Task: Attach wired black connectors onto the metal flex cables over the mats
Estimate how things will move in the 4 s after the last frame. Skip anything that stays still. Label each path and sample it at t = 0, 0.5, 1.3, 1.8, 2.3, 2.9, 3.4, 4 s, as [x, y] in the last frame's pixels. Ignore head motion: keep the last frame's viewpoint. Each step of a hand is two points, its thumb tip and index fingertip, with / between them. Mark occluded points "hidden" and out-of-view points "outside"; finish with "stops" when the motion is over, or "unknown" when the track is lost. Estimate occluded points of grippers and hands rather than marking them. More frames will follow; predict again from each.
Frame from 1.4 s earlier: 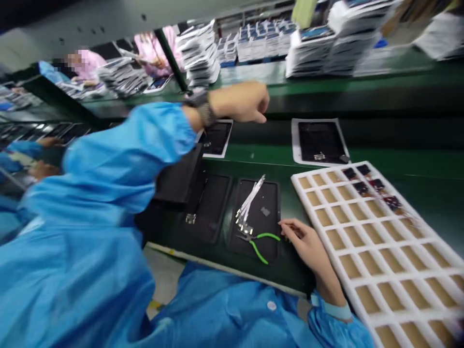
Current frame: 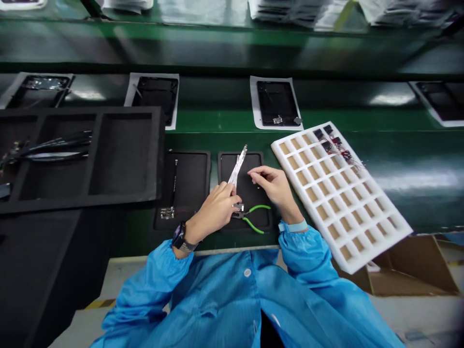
flex cable with small metal board: hidden hidden hidden [237, 175] [243, 172] [244, 171] [244, 173] [248, 177]
small wired black connector: [256, 184] [265, 186] [265, 188] hidden hidden hidden hidden hidden
left hand: [237, 207]/[240, 206] [237, 203]/[242, 198] [244, 207]/[238, 206] [233, 206]/[234, 206] [235, 188]/[236, 187] [239, 190]/[237, 187] [239, 190]/[237, 188] [239, 193]/[239, 192]
right hand: [252, 174]/[249, 174] [276, 171]/[270, 168] [263, 181]/[261, 181] [256, 180]/[256, 183] [243, 195]/[243, 198] [242, 194]/[244, 199] [241, 194]/[243, 200] [241, 199]/[243, 204]

